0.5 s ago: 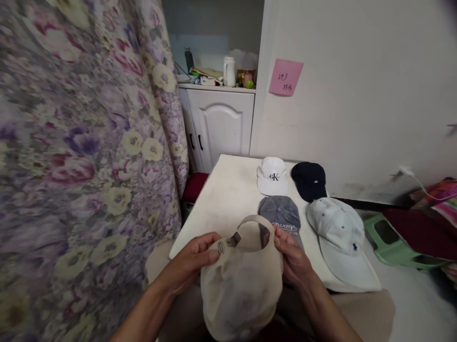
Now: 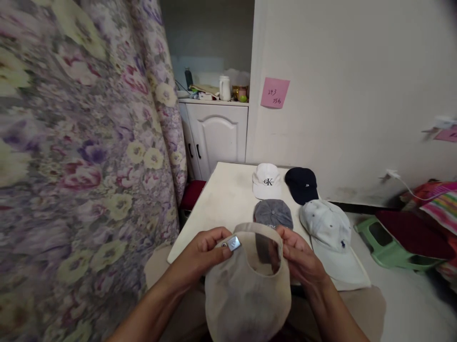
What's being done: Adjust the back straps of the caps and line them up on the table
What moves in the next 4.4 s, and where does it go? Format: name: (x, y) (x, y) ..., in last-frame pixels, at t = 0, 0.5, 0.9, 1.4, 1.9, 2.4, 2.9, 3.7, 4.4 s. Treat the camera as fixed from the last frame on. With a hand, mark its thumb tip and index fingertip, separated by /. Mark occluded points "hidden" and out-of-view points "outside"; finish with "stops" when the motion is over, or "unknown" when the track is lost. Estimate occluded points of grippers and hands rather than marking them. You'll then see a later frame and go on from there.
beige baseball cap: (247, 287) (248, 266) (249, 281) (248, 291) (254, 290) (249, 280) (250, 268) (250, 293) (252, 294)
left hand: (235, 251)/(233, 250) (226, 221)/(225, 218) (234, 244)/(233, 246) (246, 250)/(243, 258) (252, 249)/(252, 257) (245, 240)/(244, 247) (231, 238)/(230, 242) (245, 255)/(247, 270) (245, 265)/(250, 260)
right hand: (284, 247)/(276, 245) (298, 236)/(291, 231) (278, 244)/(274, 241) (265, 242)/(263, 240) (251, 247)/(254, 244) (260, 228)/(258, 236) (275, 209)/(268, 215) (248, 259)/(249, 254) (245, 266)/(245, 258)

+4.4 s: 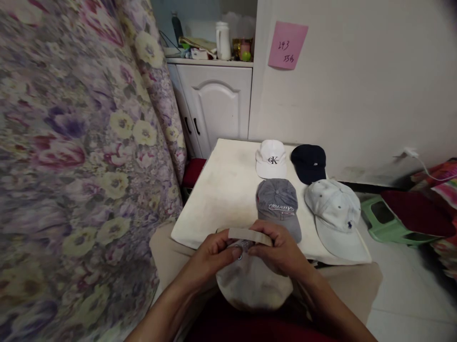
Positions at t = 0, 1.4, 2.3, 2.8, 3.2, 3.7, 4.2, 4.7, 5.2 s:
left hand: (246, 250)/(252, 244) (234, 247)/(239, 245) (225, 248)/(226, 253) (228, 248)/(229, 251) (231, 249)/(230, 252) (232, 247)/(230, 253) (235, 247)/(232, 253) (235, 243)/(231, 253) (237, 241)/(233, 250)
right hand: (246, 251)/(246, 241) (235, 250)/(236, 243) (243, 242)/(249, 243) (243, 243)/(249, 243) (242, 245)/(249, 246) (244, 244)/(241, 240) (245, 244)/(244, 244) (246, 242)/(244, 242) (240, 236)/(244, 238)

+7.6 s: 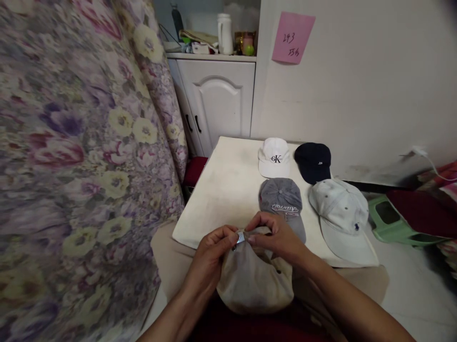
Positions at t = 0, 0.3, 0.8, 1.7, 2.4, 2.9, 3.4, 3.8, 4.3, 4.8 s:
left hand: (239, 237)/(235, 246) (240, 235)/(235, 245) (242, 236)/(237, 247) (241, 238)/(237, 249) (237, 239)/(240, 248) (240, 248)/(243, 237) (239, 245)/(241, 240) (241, 245)/(244, 240) (241, 246)/(243, 239) (240, 249)/(241, 239)
right hand: (246, 239)/(248, 233) (244, 238)/(249, 233) (246, 235)/(250, 232) (246, 238)/(250, 237) (248, 239)/(252, 236) (247, 241)/(251, 236) (248, 239)/(252, 237) (250, 234)/(256, 234) (253, 232)/(259, 233) (250, 236)/(255, 236)

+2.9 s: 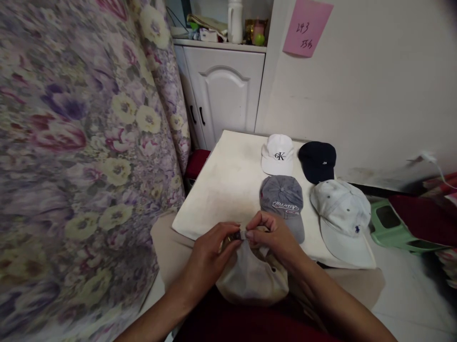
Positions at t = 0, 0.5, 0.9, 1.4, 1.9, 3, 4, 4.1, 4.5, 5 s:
right hand: (246, 236)/(250, 231) (247, 234)/(251, 233) (249, 230)/(256, 230) (252, 228)/(258, 228) (249, 232)/(255, 232) (256, 239)/(254, 242) (252, 235)/(251, 238) (252, 235)/(250, 238) (252, 235)/(248, 235) (252, 237)/(251, 236)

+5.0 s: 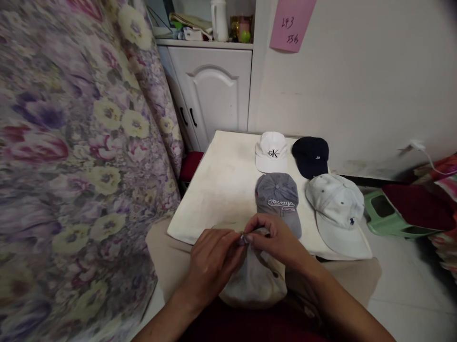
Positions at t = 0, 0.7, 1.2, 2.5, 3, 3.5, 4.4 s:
left hand: (240, 243)/(243, 237) (243, 243)/(245, 238) (243, 241)/(246, 235) (244, 240)/(246, 234) (246, 240)/(249, 234) stops
right hand: (247, 238)/(246, 237) (248, 237)/(248, 236) (249, 232)/(248, 230) (252, 234)/(250, 231) (255, 231)/(255, 230) (258, 228)/(256, 227) (253, 234)/(257, 231)

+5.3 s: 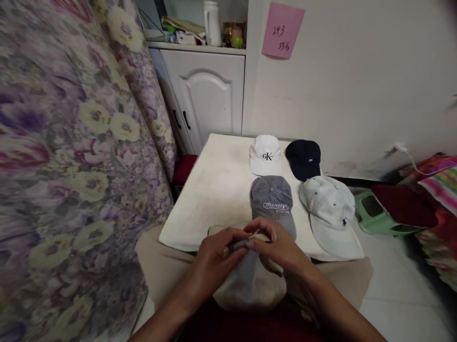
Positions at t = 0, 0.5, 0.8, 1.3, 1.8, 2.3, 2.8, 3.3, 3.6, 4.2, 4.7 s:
beige baseball cap: (249, 276) (249, 274) (247, 273) (246, 275) (248, 273) (251, 268) (244, 256) (251, 271) stops
left hand: (247, 247)/(250, 239) (241, 242)/(241, 247) (240, 241)/(239, 250) (245, 241)/(242, 251) (244, 240)/(235, 251) (249, 248)/(234, 260) (223, 220)/(214, 231) (247, 245)/(236, 256) (246, 242)/(246, 254) (253, 250)/(252, 258) (256, 252)/(257, 259)
right hand: (245, 244)/(245, 233) (248, 242)/(247, 233) (249, 239)/(248, 231) (255, 233)/(250, 232) (257, 236)/(258, 230) (275, 256)/(273, 258) (275, 233)/(273, 233) (282, 256)/(273, 252) (263, 251)/(266, 253) stops

